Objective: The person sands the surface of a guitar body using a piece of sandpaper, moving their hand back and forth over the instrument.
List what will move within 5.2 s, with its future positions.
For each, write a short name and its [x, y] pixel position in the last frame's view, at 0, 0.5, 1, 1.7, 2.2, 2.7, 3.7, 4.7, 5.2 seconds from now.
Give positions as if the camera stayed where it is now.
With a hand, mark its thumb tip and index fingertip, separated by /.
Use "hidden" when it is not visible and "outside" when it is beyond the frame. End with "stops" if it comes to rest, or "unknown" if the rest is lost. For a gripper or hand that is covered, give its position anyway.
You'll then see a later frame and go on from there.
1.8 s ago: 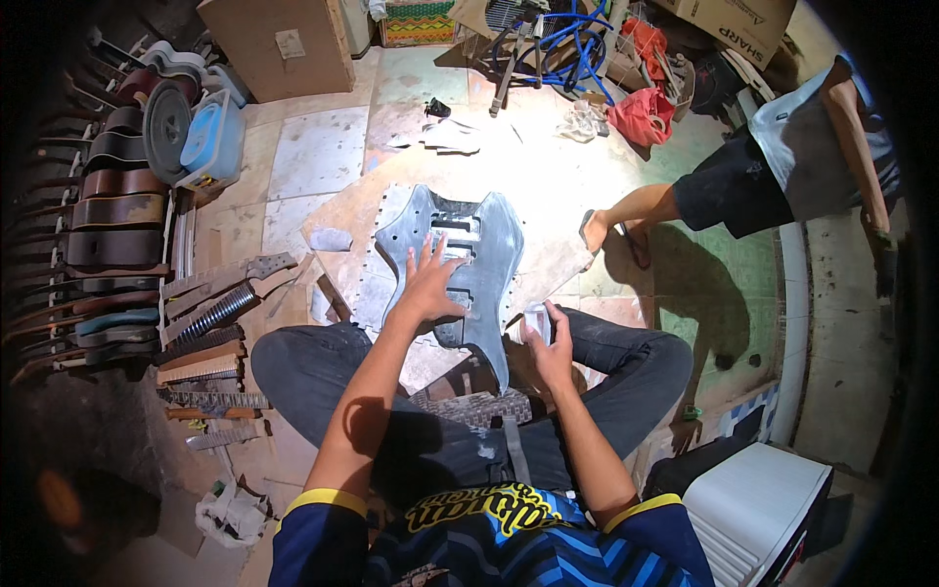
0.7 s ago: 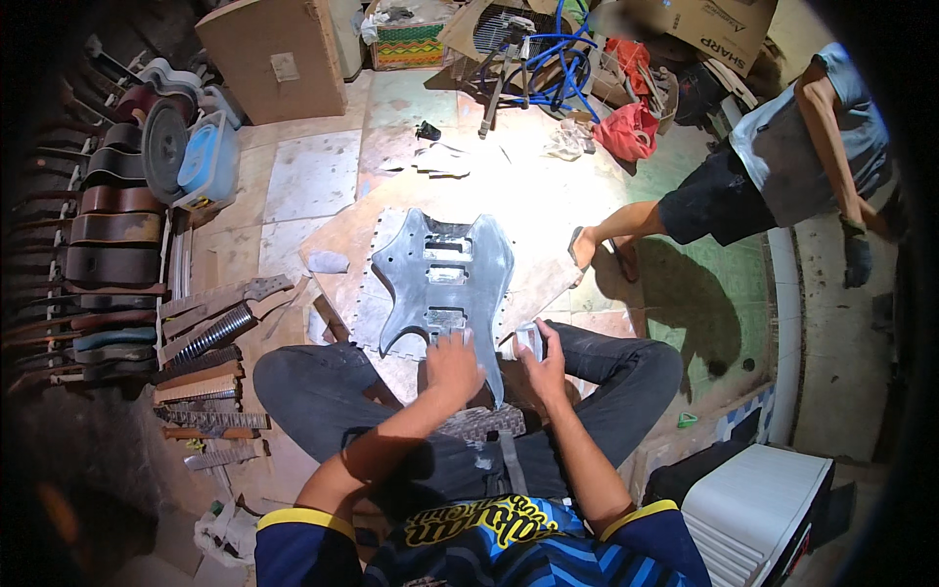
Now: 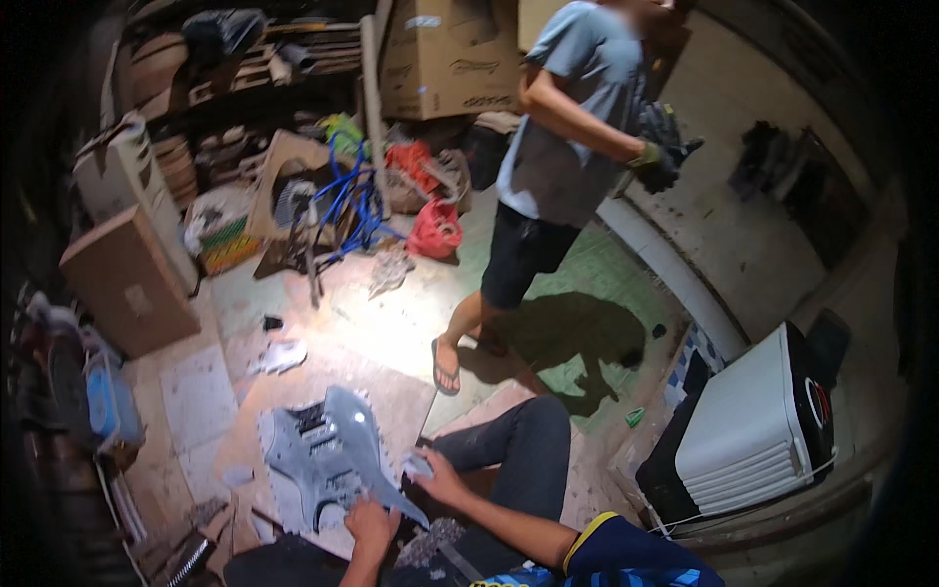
sandpaper-wrapped block: [418, 468] [395, 485] [375, 506] [386, 485] [382, 481] [382, 436] [383, 433] [371, 416] [384, 456]
left hand: [399, 514]/[369, 496] [388, 514]/[363, 492] [326, 494]/[303, 476] [323, 464]/[291, 455] [339, 444]/[316, 423] stops
right hand: [409, 474]/[414, 449] [395, 496]/[383, 471] [388, 504]/[369, 500] [382, 496]/[382, 470] [394, 490]/[371, 478] [382, 446]/[375, 425] [384, 446]/[380, 423] [373, 427]/[366, 402] [389, 469]/[375, 450]

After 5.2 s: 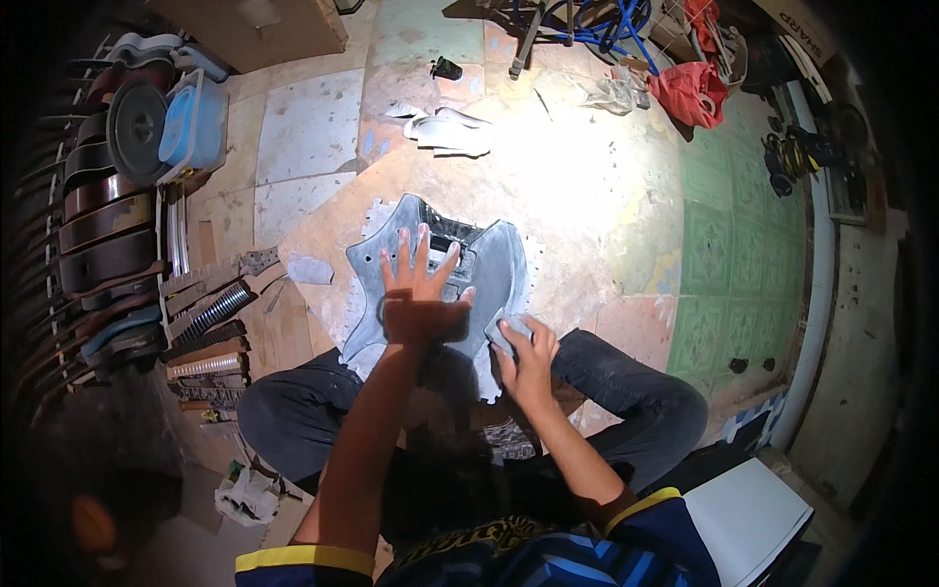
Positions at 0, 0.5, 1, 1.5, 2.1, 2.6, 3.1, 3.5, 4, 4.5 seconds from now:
sandpaper-wrapped block: [506, 332] [530, 260] [516, 323] [533, 267] [530, 284] [508, 333] [527, 291] [531, 298] [501, 354] [529, 315]
right hand: [501, 347]/[502, 321] [526, 279]/[535, 251] [510, 335]/[512, 309] [526, 287]/[536, 260] [525, 297]/[533, 269] [505, 342]/[509, 319] [519, 304]/[533, 278] [513, 316]/[530, 293] [492, 353]/[508, 333] [514, 322]/[537, 302]

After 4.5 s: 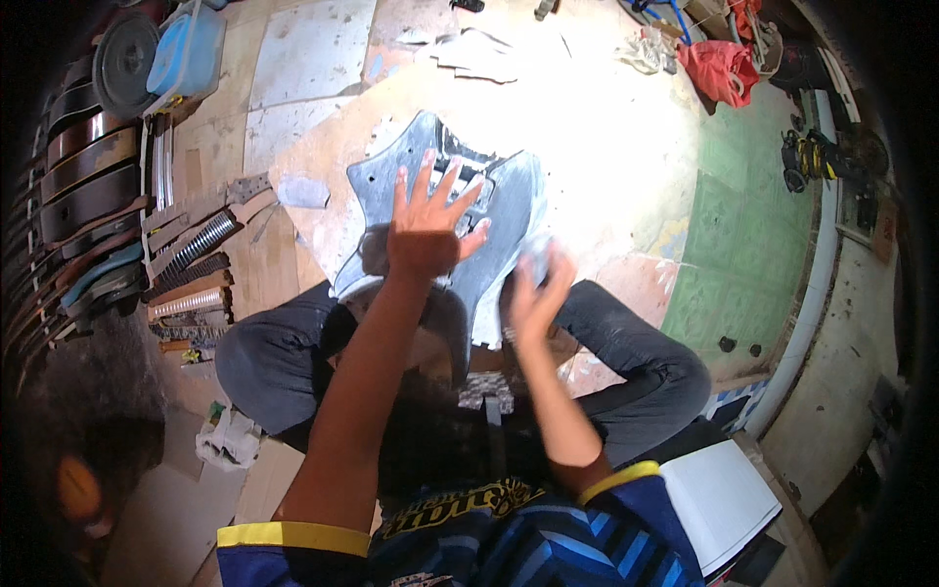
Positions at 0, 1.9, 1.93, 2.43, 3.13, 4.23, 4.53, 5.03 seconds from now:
grey electric guitar body: [439, 211] [459, 238] [465, 236] [473, 237] [465, 228] [439, 220] [426, 214] [426, 214]
sandpaper-wrapped block: [537, 260] [477, 328] [503, 314] [618, 273] [609, 260] [598, 256] [595, 251] [601, 258]
left hand: [481, 223]/[482, 182] [475, 230]/[482, 179] [473, 261]/[489, 216] [506, 197]/[525, 163] [504, 305]/[522, 267] [461, 239]/[465, 192] [501, 301]/[512, 265] [433, 215]/[384, 183]
right hand: [520, 265]/[547, 247] [472, 339]/[478, 310] [498, 325]/[509, 295] [605, 271]/[617, 244] [593, 264]/[610, 239] [578, 258]/[600, 235] [580, 258]/[601, 234] [591, 265]/[611, 241]

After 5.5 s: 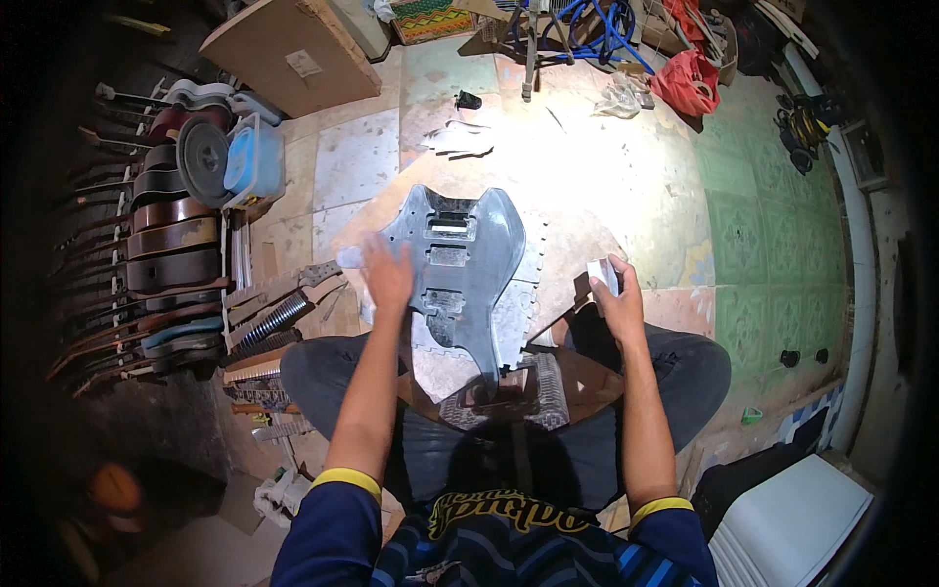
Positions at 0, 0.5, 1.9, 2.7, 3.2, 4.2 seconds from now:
grey electric guitar body: [450, 261] [450, 258] [453, 281] stops
sandpaper-wrapped block: [603, 276] [605, 273] [556, 286] [537, 253] [542, 287] [548, 255]
left hand: [418, 246]/[382, 233] [579, 328]/[571, 295] [493, 229]/[461, 200] [493, 235]/[460, 206] stops
right hand: [592, 280]/[608, 257] [594, 278]/[612, 254] [545, 296]/[558, 270] [530, 273]/[539, 248] [533, 308]/[543, 283] [538, 273]/[550, 251]

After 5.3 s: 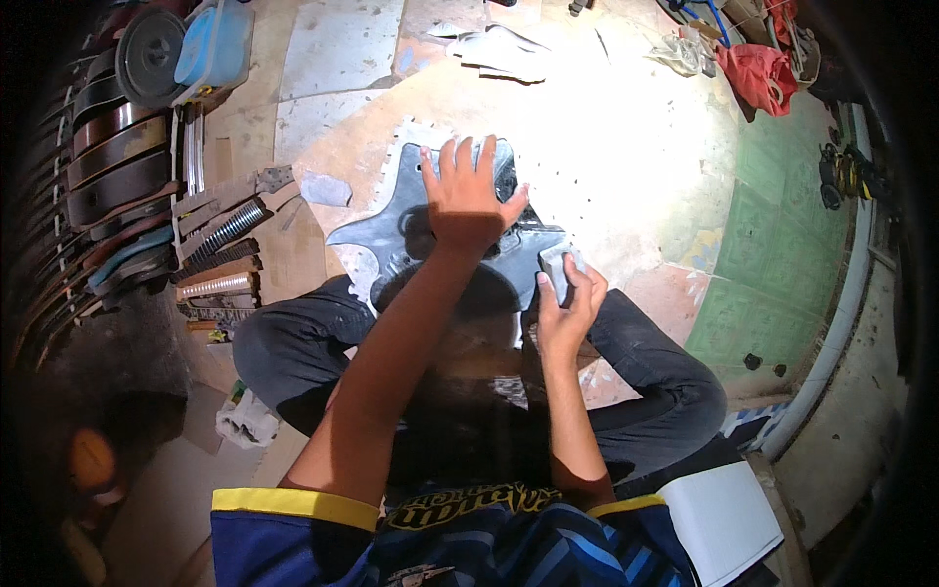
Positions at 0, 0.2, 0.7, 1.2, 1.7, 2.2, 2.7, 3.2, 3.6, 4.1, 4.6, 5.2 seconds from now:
grey electric guitar body: [448, 247] [441, 246] [444, 243] [445, 240] [444, 233] [440, 236] [445, 231] [448, 223] [441, 221] [441, 221] [459, 224] [461, 229]
sandpaper-wrapped block: [559, 269] [569, 247] [558, 255] [555, 270] [574, 226] [555, 257] [561, 323] [584, 314] [595, 306] [590, 302] [551, 233] [413, 337]
left hand: [520, 189]/[489, 140] [520, 188]/[487, 138] [519, 187]/[486, 138] [518, 183]/[481, 133] [516, 182]/[480, 133] [514, 180]/[476, 130] [546, 212]/[527, 165] [556, 212]/[530, 190] [511, 305]/[542, 273] [527, 317]/[542, 287] [440, 206]/[404, 162] [445, 208]/[414, 162]
right hand: [548, 267]/[568, 247] [552, 256]/[573, 236] [548, 260]/[571, 241] [545, 268]/[569, 250] [558, 241]/[581, 221] [545, 260]/[566, 241] [546, 330]/[563, 306] [566, 316]/[588, 290] [589, 305]/[608, 286] [587, 301]/[605, 283] [524, 262]/[536, 230] [415, 339]/[432, 317]

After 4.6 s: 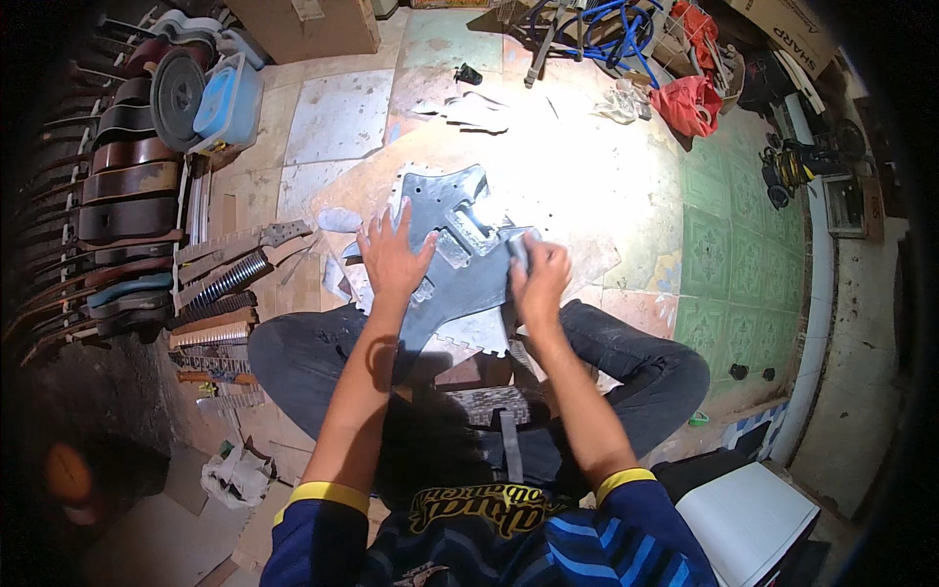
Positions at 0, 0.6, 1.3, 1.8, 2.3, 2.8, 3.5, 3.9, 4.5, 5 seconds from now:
grey electric guitar body: [446, 255] [448, 258] [461, 253] [445, 246] [436, 240] [438, 232] [438, 247] [439, 231] [473, 186] [467, 253]
sandpaper-wrapped block: [522, 247] [412, 357] [589, 210] [612, 273] [597, 266] stops
left hand: [431, 236]/[401, 200] [435, 236]/[409, 200] [446, 234]/[424, 199] [544, 282]/[539, 242] [440, 317]/[395, 282] [425, 335]/[387, 315] [411, 341]/[375, 290] [375, 312]/[349, 302] [413, 174]/[351, 106] [411, 350]/[392, 333]
right hand: [503, 275]/[510, 246] [413, 356]/[427, 339] [580, 219]/[593, 198] [602, 274]/[621, 256] [585, 270]/[605, 253] stops

